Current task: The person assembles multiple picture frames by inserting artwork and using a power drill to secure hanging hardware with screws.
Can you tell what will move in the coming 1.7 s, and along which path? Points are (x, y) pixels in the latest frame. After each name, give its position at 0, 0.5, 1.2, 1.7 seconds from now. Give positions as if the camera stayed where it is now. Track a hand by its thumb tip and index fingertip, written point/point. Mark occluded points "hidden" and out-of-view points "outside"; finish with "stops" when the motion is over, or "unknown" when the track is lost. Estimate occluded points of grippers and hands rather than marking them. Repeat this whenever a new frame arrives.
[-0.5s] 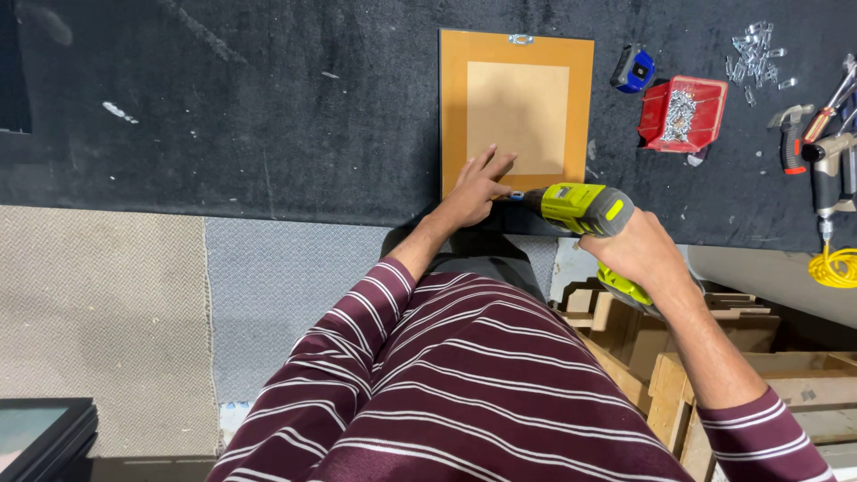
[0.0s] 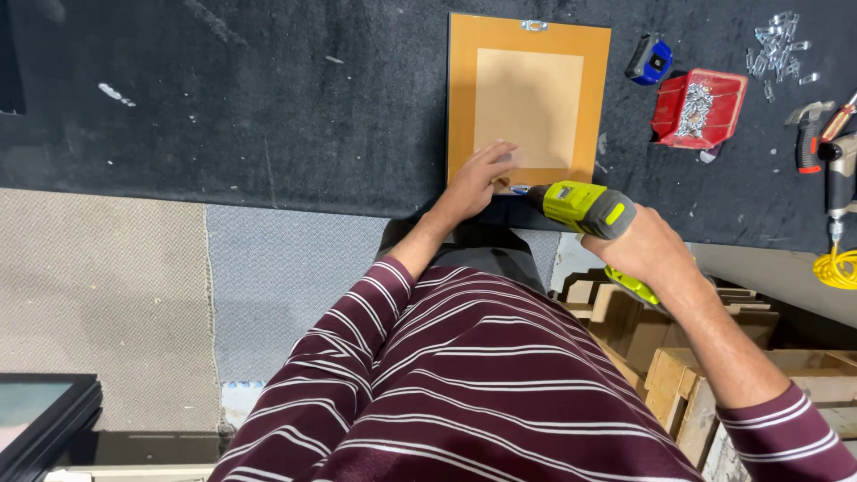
right hand: (576, 231)/(602, 232) (576, 237)/(598, 231) (578, 237)/(595, 228) (596, 242)/(612, 230)

